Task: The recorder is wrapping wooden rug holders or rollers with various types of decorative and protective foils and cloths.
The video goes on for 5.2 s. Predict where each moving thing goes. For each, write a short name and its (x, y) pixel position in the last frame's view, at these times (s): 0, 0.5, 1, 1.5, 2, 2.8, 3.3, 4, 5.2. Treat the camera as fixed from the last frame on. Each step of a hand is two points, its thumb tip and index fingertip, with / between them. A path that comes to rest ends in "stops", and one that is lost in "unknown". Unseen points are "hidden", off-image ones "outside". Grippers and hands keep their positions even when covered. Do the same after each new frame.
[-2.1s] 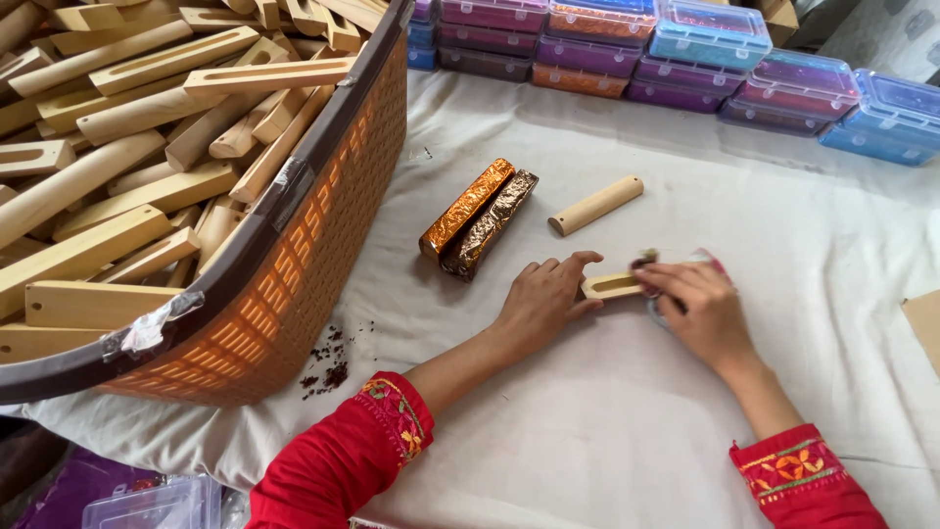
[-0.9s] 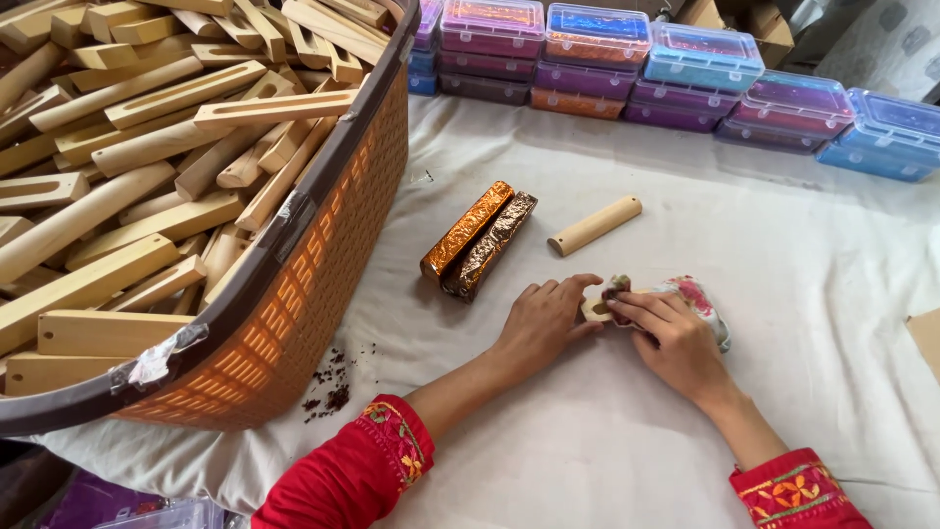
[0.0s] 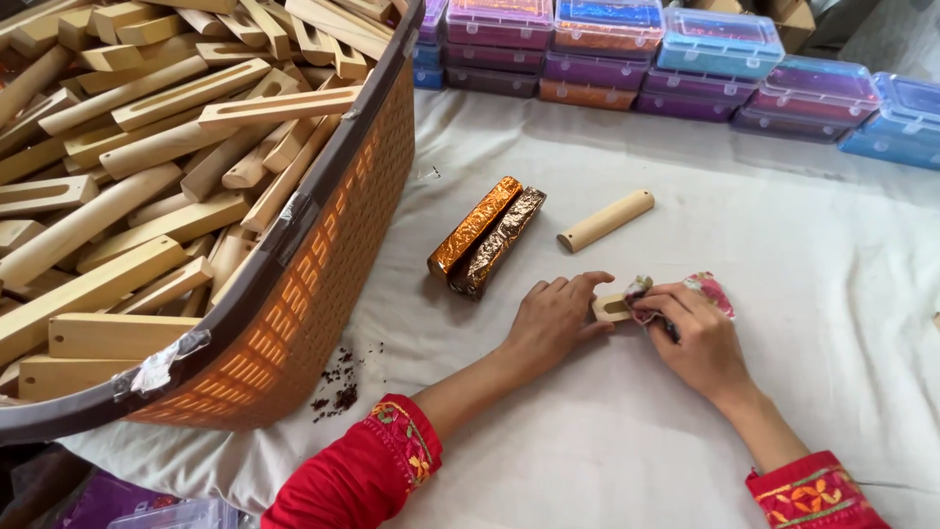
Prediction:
slotted wooden holder: (632, 304) (627, 306) (626, 305) hidden hidden (639, 288) (741, 248) (749, 261) (749, 261)
slotted wooden holder: (605, 220) (605, 220) (605, 220) (605, 220) (605, 220) (605, 220) (605, 220) (602, 220) (664, 292)
floral cloth: (690, 295) (686, 299) (680, 296) (681, 303) (679, 303) (701, 288) (833, 317) (719, 299) (702, 308)
left hand: (612, 330)/(605, 277) (613, 329)/(606, 278) (611, 326)/(601, 274) (611, 326)/(602, 274) (611, 328)/(600, 273) (601, 296)/(594, 260) (600, 303)/(596, 267) (582, 258)/(590, 230) (610, 322)/(598, 298)
right hand: (650, 319)/(642, 305) (639, 334)/(621, 312) (646, 323)/(627, 296) (635, 334)/(611, 300) (637, 334)/(610, 300) (669, 302)/(662, 270) (775, 289)/(775, 250) (650, 309)/(638, 281) (640, 323)/(622, 292)

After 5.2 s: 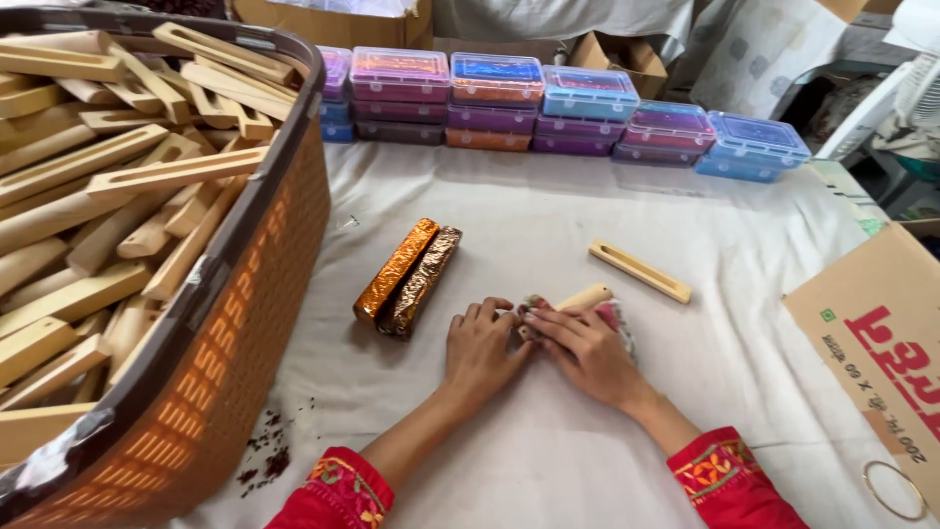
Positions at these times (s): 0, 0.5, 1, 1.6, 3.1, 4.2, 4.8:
floral cloth: (602, 320) (597, 320) (592, 318) (592, 309) (582, 295) (549, 307) (574, 313)
left hand: (527, 345)/(514, 323) (533, 349)/(512, 323) (529, 349)/(506, 318) (532, 350)/(511, 330) (523, 343)/(507, 320) (507, 333)/(513, 320) (526, 339)/(521, 303)
right hand: (553, 342)/(533, 315) (556, 340)/(536, 312) (552, 342)/(533, 316) (576, 328)/(552, 306) (583, 316)/(560, 304) (568, 319)/(541, 298) (559, 341)/(539, 322)

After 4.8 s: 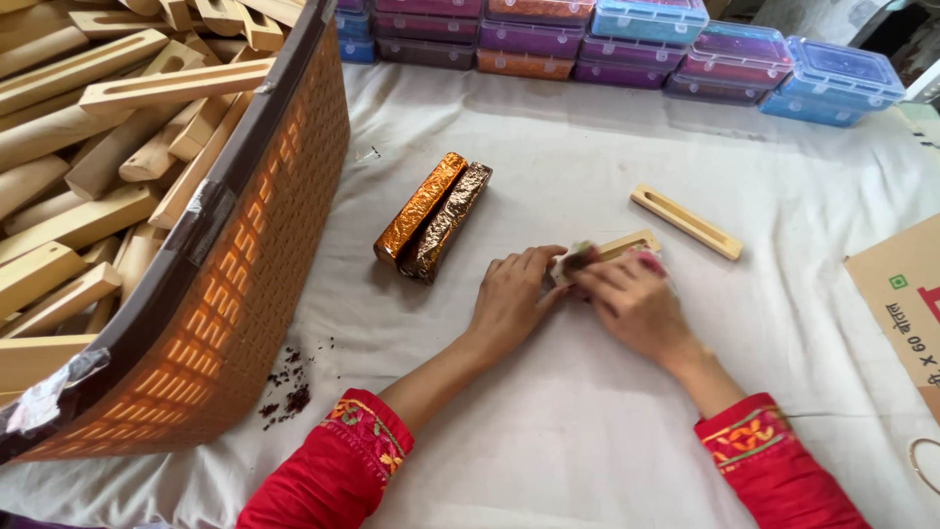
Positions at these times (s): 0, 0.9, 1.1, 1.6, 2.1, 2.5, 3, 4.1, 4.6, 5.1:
slotted wooden holder: (608, 253) (601, 252) (593, 258) (593, 260) (589, 256) (602, 251) (600, 250) (596, 257) (603, 255) (589, 265)
floral cloth: (617, 264) (636, 276) (642, 242) (638, 244) (616, 234) (628, 276) (586, 257) (605, 242) (588, 248) (598, 246)
left hand: (561, 290)/(559, 251) (553, 287)/(548, 249) (554, 287)/(552, 253) (554, 286)/(546, 257) (553, 283)/(539, 255) (551, 284)/(538, 255) (551, 282)/(536, 256) (557, 284)/(549, 251) (452, 92)/(286, 22) outside
right hand: (596, 293)/(577, 272) (601, 299)/(565, 270) (642, 267)/(619, 253) (641, 263)/(625, 248) (612, 278)/(592, 243) (595, 293)/(566, 261) (598, 283)/(571, 259) (621, 277)/(589, 250) (606, 278)/(585, 262) (620, 281)/(589, 254)

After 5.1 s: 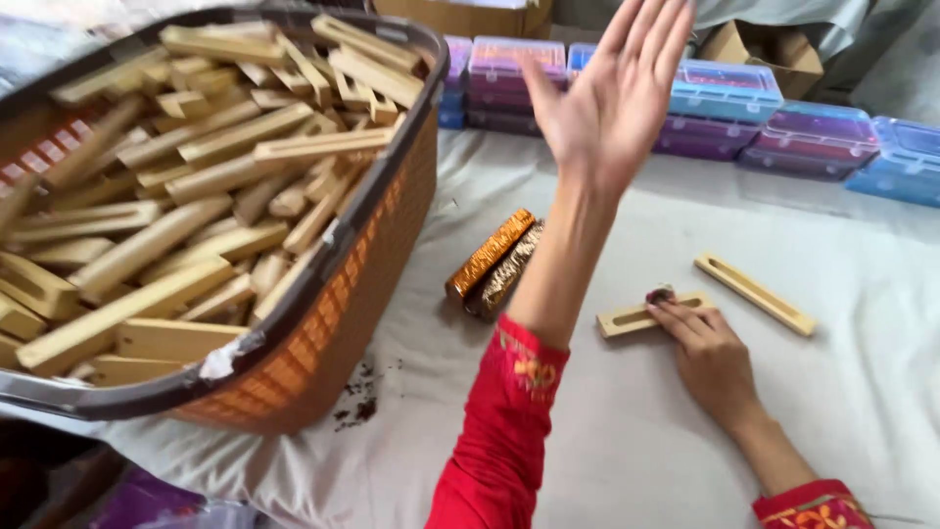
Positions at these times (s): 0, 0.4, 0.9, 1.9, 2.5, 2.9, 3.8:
slotted wooden holder: (652, 314) (656, 307) (649, 311) (664, 301) (671, 304) (672, 304) (647, 315)
floral cloth: (662, 297) (663, 289) (673, 296) (657, 307) (650, 312) (687, 318) (696, 312)
left hand: (517, 44)/outside (667, 183)/(717, 74) (615, 338)/(621, 302) (619, 333)/(619, 265) (612, 331)/(614, 268) (624, 333)/(620, 280) (612, 329)/(607, 306)
right hand: (683, 334)/(653, 304) (683, 330)/(659, 299) (679, 328)/(656, 299) (671, 325)/(652, 310) (651, 338)/(623, 306) (659, 337)/(630, 306) (666, 334)/(652, 296)

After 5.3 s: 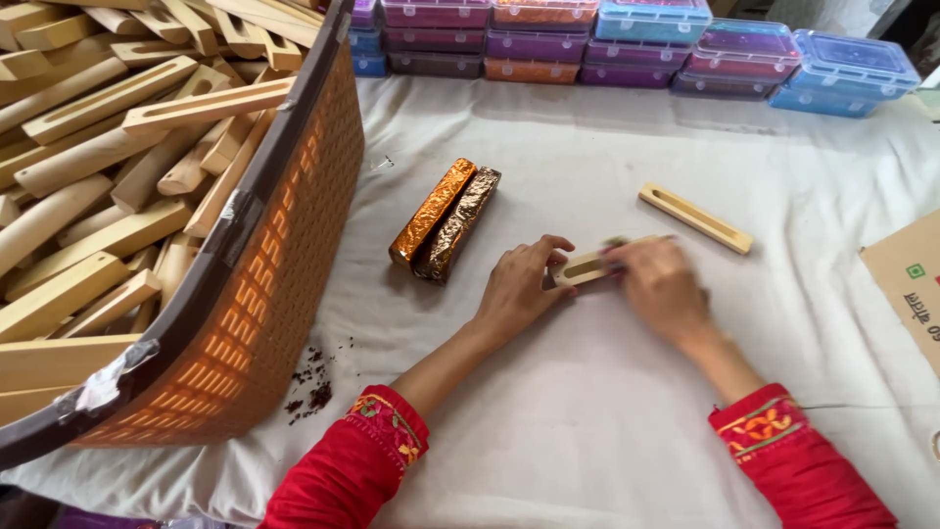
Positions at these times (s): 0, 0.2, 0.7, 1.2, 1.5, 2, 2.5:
slotted wooden holder: (695, 217) (695, 217) (695, 217) (695, 217) (687, 217) (631, 246) (604, 241)
floral cloth: (624, 253) (595, 268) (648, 257) (821, 248) (856, 297) stops
left hand: (575, 292)/(569, 250) (574, 290)/(568, 250) (573, 290)/(567, 251) (574, 292)/(568, 252) (573, 291)/(570, 252) (590, 292)/(566, 217) outside
right hand: (624, 271)/(611, 257) (603, 280)/(588, 265) (608, 279)/(596, 265) (835, 229)/(823, 204) (705, 227)/(722, 197) (651, 251)/(639, 234) (623, 245)/(608, 227)

